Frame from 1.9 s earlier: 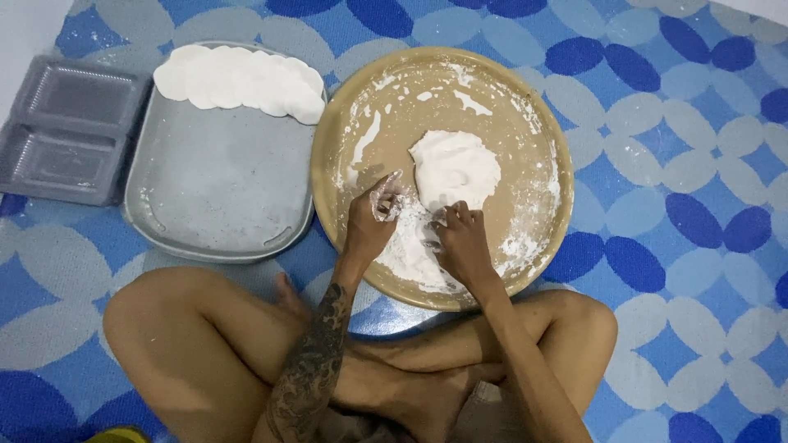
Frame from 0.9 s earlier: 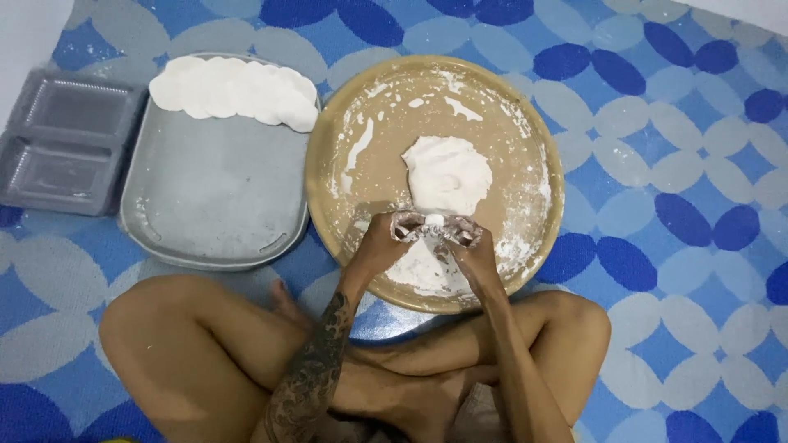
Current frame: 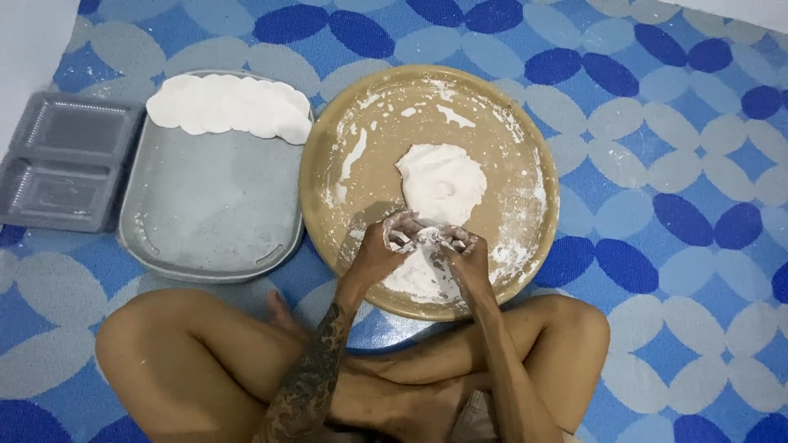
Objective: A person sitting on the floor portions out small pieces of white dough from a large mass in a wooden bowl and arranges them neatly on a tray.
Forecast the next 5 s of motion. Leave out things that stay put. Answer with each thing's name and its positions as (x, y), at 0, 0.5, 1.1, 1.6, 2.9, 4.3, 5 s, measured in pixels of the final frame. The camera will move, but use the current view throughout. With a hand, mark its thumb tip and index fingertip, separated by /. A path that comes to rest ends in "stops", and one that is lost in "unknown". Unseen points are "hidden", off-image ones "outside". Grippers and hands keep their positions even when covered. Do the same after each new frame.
small white dough piece (round disc): (427, 234) (428, 228) (427, 225) (427, 222) stops
left hand: (415, 247)/(417, 219) (415, 239)/(409, 213) (414, 237)/(402, 202) (411, 235)/(404, 204) (409, 235)/(412, 223) (407, 231)/(408, 222) (411, 231)/(411, 216)

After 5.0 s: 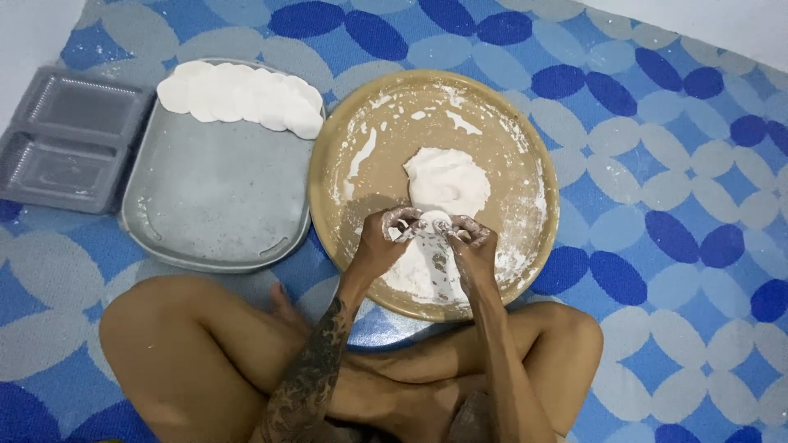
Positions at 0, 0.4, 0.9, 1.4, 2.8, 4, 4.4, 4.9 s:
left hand: (417, 232)/(417, 217) (419, 230)/(420, 215) (417, 228)/(417, 219) (418, 229)/(414, 210) (419, 224)/(413, 205) (415, 227)/(413, 203) stops
right hand: (446, 240)/(449, 227) (441, 232)/(444, 218) (443, 236)/(444, 220) (444, 236)/(446, 219) (442, 233)/(445, 220) (443, 236)/(446, 211) stops

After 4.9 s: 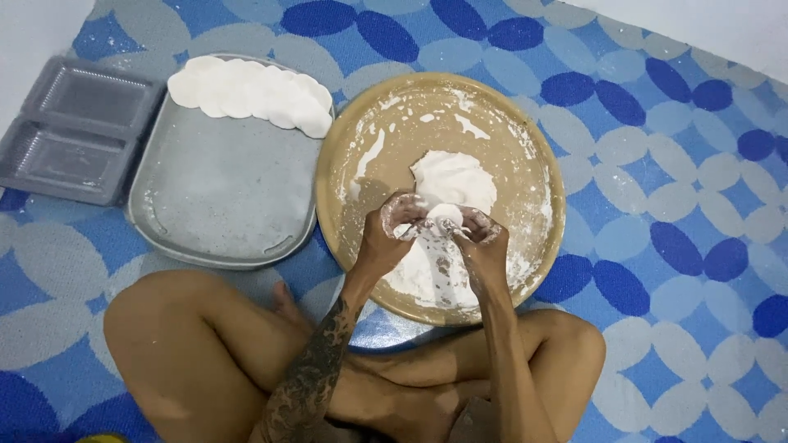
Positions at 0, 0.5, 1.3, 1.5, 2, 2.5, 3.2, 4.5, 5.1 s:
small white dough piece (round disc): (443, 218) (441, 221) (439, 221) (439, 222) (439, 219) (440, 216) (440, 219) (410, 212) (232, 125)
left hand: (424, 229)/(420, 198) (421, 226)/(418, 199) (423, 227)/(418, 200) (420, 226)/(418, 200) (420, 228)/(415, 193) (419, 226)/(416, 194) (420, 229)/(415, 193) (391, 223)/(394, 207) (213, 127)/(214, 117)
right hand: (448, 235)/(455, 211) (453, 228)/(459, 214) (449, 232)/(453, 212) (451, 232)/(456, 213) (449, 228)/(456, 211) (452, 229)/(457, 212) (453, 220)/(460, 209) (425, 219)/(431, 205) (254, 136)/(254, 129)

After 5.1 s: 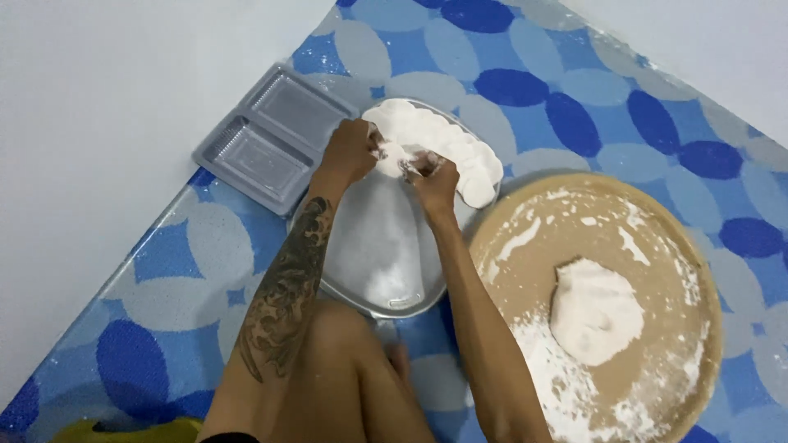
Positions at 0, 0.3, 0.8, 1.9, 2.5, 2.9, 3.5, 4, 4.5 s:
small white dough piece (round disc): (393, 159) (374, 139) hidden (374, 141) stops
small white dough piece (lump): hidden hidden hidden (606, 266) (620, 261) (679, 274) (624, 353) (613, 344) (622, 354)
left hand: (374, 155)/(377, 147) (353, 122)/(355, 110) (403, 146)/(409, 135) (561, 307)/(580, 269) (572, 302)/(585, 268) (574, 302)/(583, 269) (551, 317)/(564, 284) (531, 318)/(542, 286) (530, 312)/(544, 284)
right hand: (406, 173)/(409, 167) (390, 147)/(394, 135) (442, 171)/(447, 163) (601, 278)/(614, 266) (615, 271)/(623, 272) (682, 283)/(682, 271) (615, 364)/(625, 356) (599, 355)/(615, 350) (628, 364)/(629, 360)

